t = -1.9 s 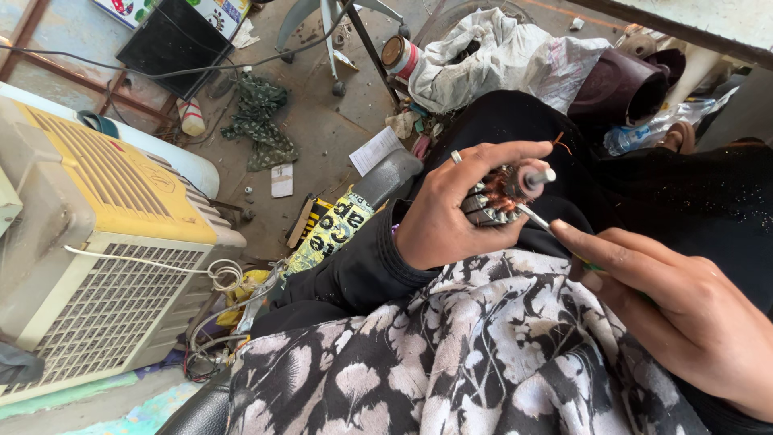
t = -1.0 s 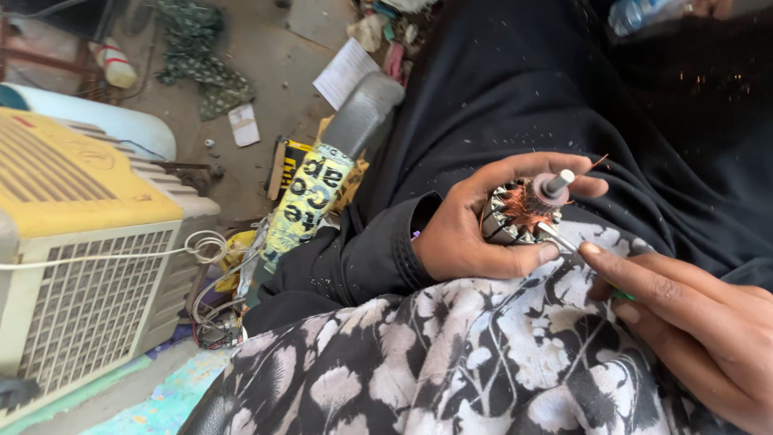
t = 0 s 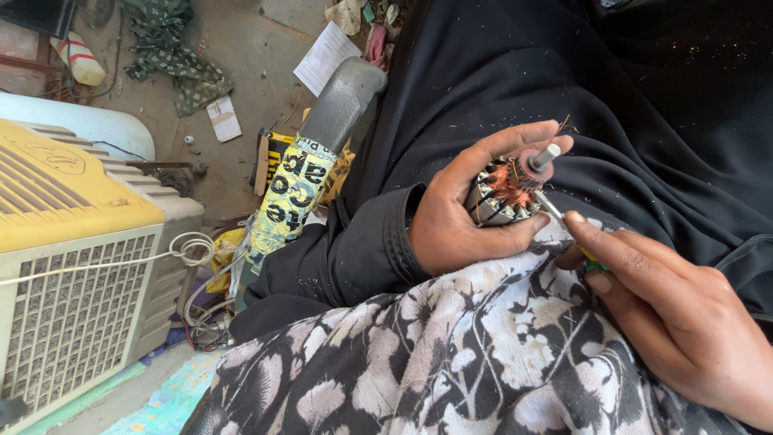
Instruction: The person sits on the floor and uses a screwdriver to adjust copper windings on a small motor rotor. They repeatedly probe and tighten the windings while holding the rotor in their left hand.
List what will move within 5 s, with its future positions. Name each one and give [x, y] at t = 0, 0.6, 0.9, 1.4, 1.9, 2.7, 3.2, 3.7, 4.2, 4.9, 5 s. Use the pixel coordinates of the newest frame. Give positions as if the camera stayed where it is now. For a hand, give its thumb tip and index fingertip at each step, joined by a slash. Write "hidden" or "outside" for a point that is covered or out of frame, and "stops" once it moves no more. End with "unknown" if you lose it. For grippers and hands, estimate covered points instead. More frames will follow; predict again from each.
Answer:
small motor rotor with copper windings: [506, 192] [501, 190] [506, 184] [494, 186] [515, 195] [525, 182] [537, 169] [519, 150] [509, 135] stops
screwdriver with green and yellow handle: [585, 249] [640, 214] hidden hidden hidden hidden hidden hidden hidden hidden hidden
left hand: [532, 226]/[541, 134] [514, 225]/[533, 149] [521, 218]/[538, 136] [500, 207]/[516, 130] [531, 230]/[544, 138] [552, 229]/[535, 135] [549, 213]/[536, 107] [499, 140]/[525, 97] [476, 111]/[508, 83] [494, 123]/[502, 94] [488, 121]/[507, 94]
right hand: [598, 288]/[570, 216] [645, 247]/[658, 190] [725, 125]/[737, 85] [598, 145]/[583, 130] [568, 205]/[573, 187] [574, 185]/[573, 173] [581, 200]/[579, 191] [600, 194]/[598, 190] [607, 182]/[605, 177] [565, 172]/[551, 162] [566, 183]/[551, 172]

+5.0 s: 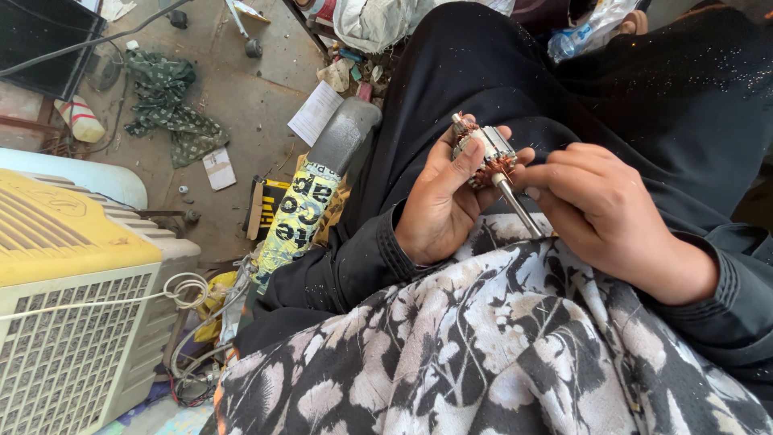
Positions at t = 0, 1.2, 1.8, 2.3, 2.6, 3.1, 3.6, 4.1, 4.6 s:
small motor rotor with copper windings: [484, 152] [501, 164] [498, 162] [488, 154] [483, 158] [507, 175] [503, 177] [486, 168] [543, 132]
left hand: [467, 142]/[482, 120] [468, 139]/[525, 148] [462, 137]/[524, 154] [461, 124]/[488, 155] [458, 134]/[495, 149] [497, 166]/[503, 144] [499, 180]/[488, 138] [485, 174]/[468, 114] [509, 115]/[539, 71]
right hand: [536, 192]/[522, 182] [548, 183]/[556, 162] [546, 219]/[547, 215] [553, 204]/[555, 194] [560, 236]/[546, 227] [570, 198]/[556, 192] [567, 194]/[557, 193] [533, 253]/[515, 243] [616, 261]/[618, 236]

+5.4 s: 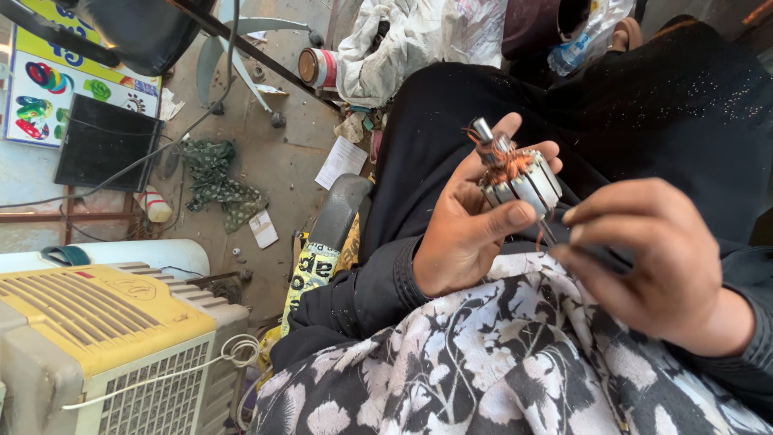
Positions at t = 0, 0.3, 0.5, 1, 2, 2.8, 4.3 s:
small motor rotor with copper windings: [521, 184] [521, 204] [524, 211] [514, 209] [532, 232] [513, 225] [495, 208]
left hand: [527, 208]/[517, 122] [539, 246]/[533, 170] [533, 249]/[546, 180] [519, 230]/[517, 147] [524, 241]/[550, 205] [500, 220]/[527, 189] [476, 206]/[509, 184]
right hand: [549, 257]/[574, 225] [581, 242]/[577, 231] [588, 231]/[584, 223] [570, 235]/[572, 227] [586, 221]/[588, 210] [552, 220]/[535, 205] [625, 144]/[625, 121]

